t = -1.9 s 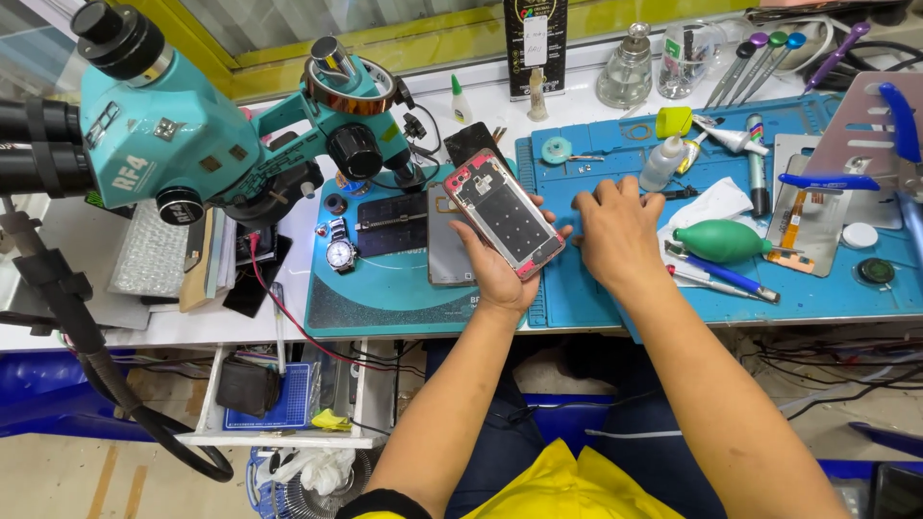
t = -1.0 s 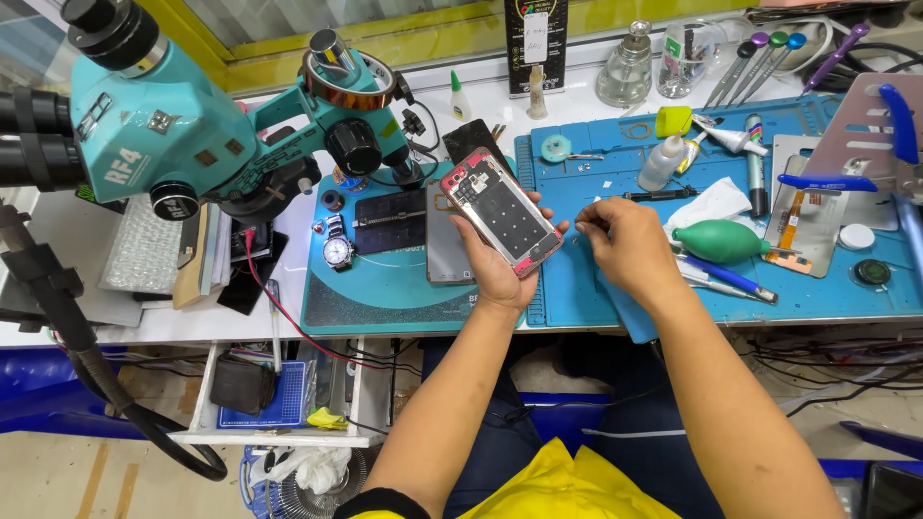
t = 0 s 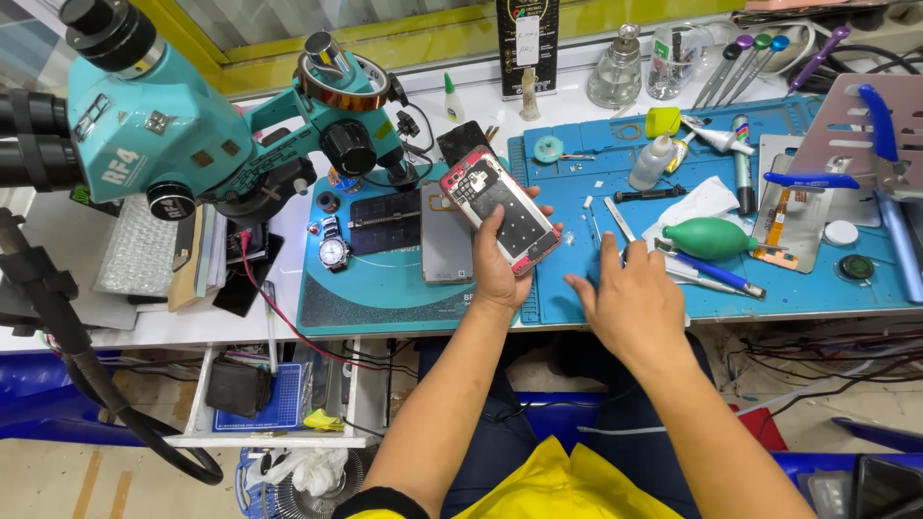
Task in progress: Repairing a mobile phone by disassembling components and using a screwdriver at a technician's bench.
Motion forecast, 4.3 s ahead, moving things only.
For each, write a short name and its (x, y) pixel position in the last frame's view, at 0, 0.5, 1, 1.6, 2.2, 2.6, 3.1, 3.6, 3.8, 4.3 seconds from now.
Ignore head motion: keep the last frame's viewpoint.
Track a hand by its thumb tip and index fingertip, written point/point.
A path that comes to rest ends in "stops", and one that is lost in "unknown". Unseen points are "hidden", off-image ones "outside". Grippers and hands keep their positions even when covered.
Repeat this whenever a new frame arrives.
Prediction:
red phone frame: (499, 209) (525, 221) (520, 224) (525, 227) (531, 238) (530, 241) (536, 246) (537, 248) stops
blue electric rotary tool: (611, 288) (642, 273) (599, 292) (592, 294) (621, 293) (609, 294) (613, 291) (611, 293) (612, 292) (617, 289)
left hand: (499, 203)/(516, 185) (548, 227)/(543, 207) (529, 214)/(528, 204) (539, 219)/(537, 206) (544, 235)/(536, 210) (543, 238)/(536, 215) (547, 244)/(542, 224) (550, 243)/(543, 223) (553, 246)/(545, 224) (560, 248)/(552, 225)
right hand: (570, 277)/(612, 238) (640, 258)/(662, 212) (578, 292)/(595, 247) (572, 293)/(588, 249) (598, 298)/(611, 249) (589, 302)/(599, 257) (591, 298)/(604, 250) (590, 300)/(602, 255) (589, 297)/(604, 251) (596, 290)/(613, 247)

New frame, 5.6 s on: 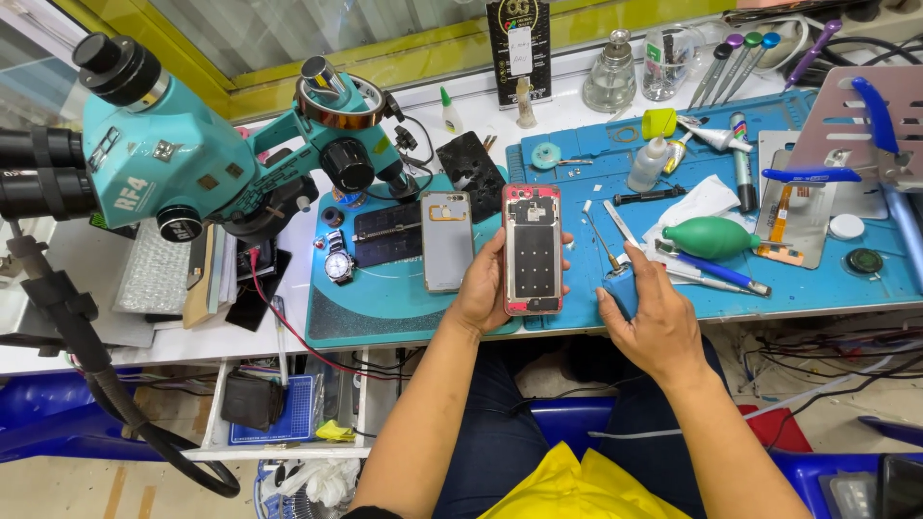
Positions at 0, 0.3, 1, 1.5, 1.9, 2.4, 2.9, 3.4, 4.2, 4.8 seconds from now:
red phone frame: (532, 249) (501, 262) (499, 270) (499, 271) (501, 273) (501, 273) (497, 271) (504, 276) (512, 279) (518, 282)
left hand: (504, 224)/(554, 223) (474, 229)/(540, 258) (475, 229)/(555, 247) (476, 228)/(555, 237) (476, 231)/(557, 246) (476, 231)/(557, 252) (472, 234)/(553, 227) (485, 229)/(564, 244) (496, 233)/(572, 259) (509, 233)/(579, 258)
right hand: (604, 292)/(627, 247) (591, 304)/(609, 252) (589, 303)/(603, 257) (586, 308)/(600, 259) (587, 305)/(601, 258) stops

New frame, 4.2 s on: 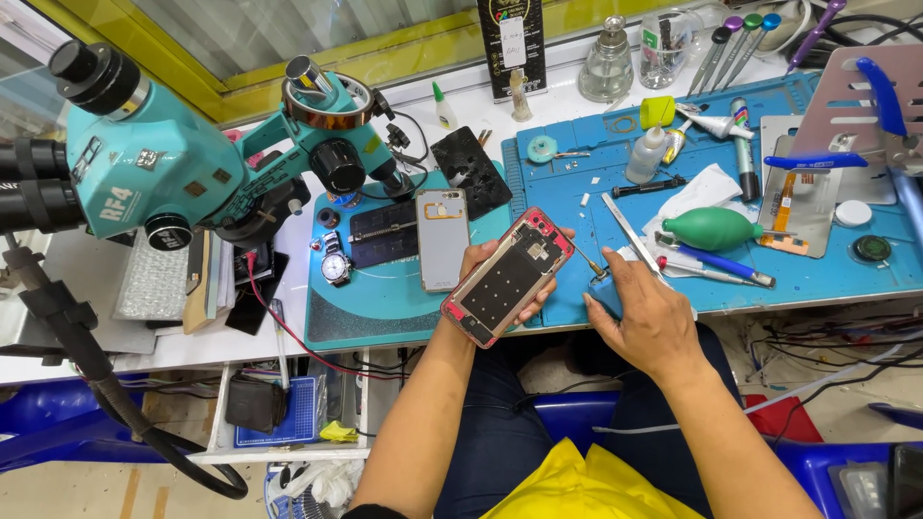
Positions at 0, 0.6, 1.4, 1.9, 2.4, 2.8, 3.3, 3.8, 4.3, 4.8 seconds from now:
red phone frame: (509, 277) (515, 280) (513, 280) (585, 310) (584, 307) (480, 237) (490, 242) stops
blue electric rotary tool: (609, 294) (609, 294) (639, 278) (635, 284) (639, 286) (618, 286) (597, 290) stops
left hand: (492, 231)/(570, 255) (505, 230)/(578, 254) (503, 229)/(577, 229) (531, 251)/(567, 251) (622, 351)/(622, 313) (460, 221)/(463, 193) (498, 228)/(490, 207) (501, 234)/(496, 209) (480, 234)/(490, 207) (473, 233)/(489, 204)
right hand: (586, 297)/(604, 249) (588, 297)/(605, 249) (609, 281)/(644, 245) (601, 262)/(633, 253) (630, 251)/(632, 248) (593, 290)/(615, 263) (571, 291)/(596, 263) stops

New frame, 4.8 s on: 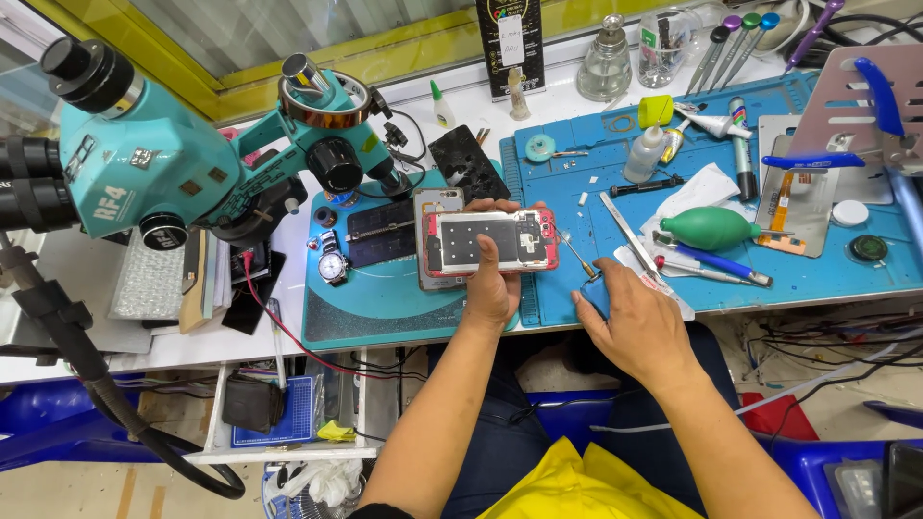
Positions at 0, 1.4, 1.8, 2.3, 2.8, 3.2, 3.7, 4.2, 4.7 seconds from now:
red phone frame: (490, 242) (485, 237) (488, 236) (496, 238) (506, 242) (511, 243) (516, 248) (519, 250) (522, 253)
left hand: (472, 234)/(487, 204) (408, 245)/(500, 180) (416, 235)/(506, 183) (422, 234)/(517, 186) (435, 232)/(529, 193) (441, 222)/(534, 191) (451, 206)/(547, 190) (462, 206)/(550, 195) (465, 204)/(558, 202)

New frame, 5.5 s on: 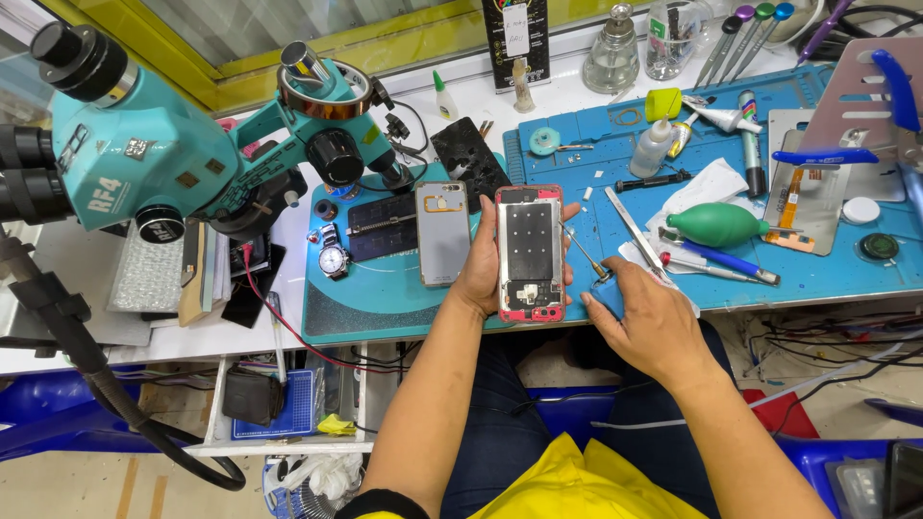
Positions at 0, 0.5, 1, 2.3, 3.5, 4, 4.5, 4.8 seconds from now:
red phone frame: (529, 254) (531, 257) (534, 260) (530, 263) (535, 267) (552, 277) (564, 315) (586, 254)
blue electric rotary tool: (611, 293) (611, 293) (618, 289) (618, 286) (624, 279) (649, 271) (614, 313) (649, 269)
left hand: (482, 194)/(574, 205) (487, 196)/(578, 213) (503, 195)/(589, 217) (491, 197)/(585, 217) (500, 196)/(594, 224) (492, 200)/(600, 222) (547, 211)/(632, 267) (562, 267)/(530, 252)
right hand: (585, 300)/(606, 266) (586, 299)/(607, 264) (594, 291)/(613, 254) (596, 290)/(608, 254) (598, 282)/(617, 250) (592, 284)/(641, 244) (610, 325)/(599, 292) (595, 295)/(634, 240)

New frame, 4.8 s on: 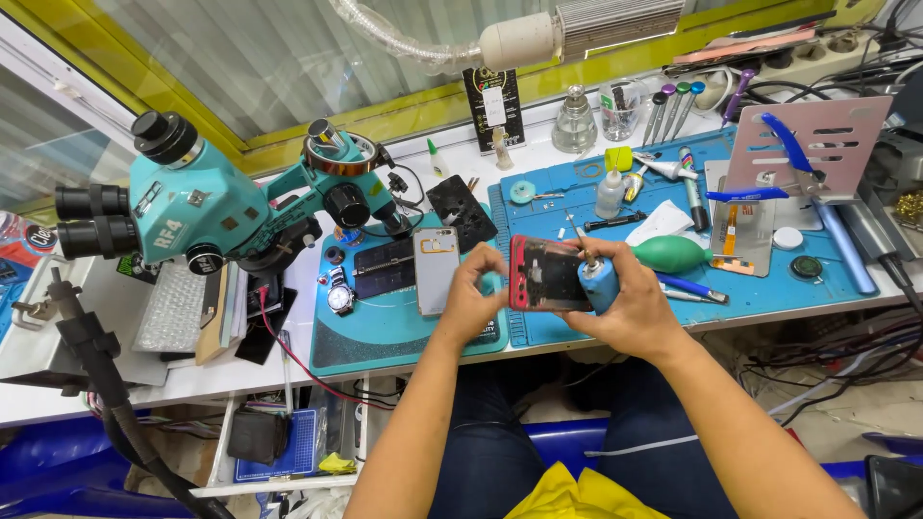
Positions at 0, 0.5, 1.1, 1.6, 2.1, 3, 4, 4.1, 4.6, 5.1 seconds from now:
red phone frame: (549, 275) (487, 266) (479, 275) stops
blue electric rotary tool: (598, 283) (587, 285) (575, 309) stops
left hand: (533, 289)/(505, 278) (526, 271)/(484, 238) (522, 271)/(481, 225) (519, 271)/(485, 228) (522, 274)/(474, 226) (518, 272)/(481, 226) (521, 276)/(493, 229) (522, 275)/(492, 229) stops
right hand: (558, 308)/(583, 259) (557, 294)/(581, 262) (553, 314)/(568, 288) stops

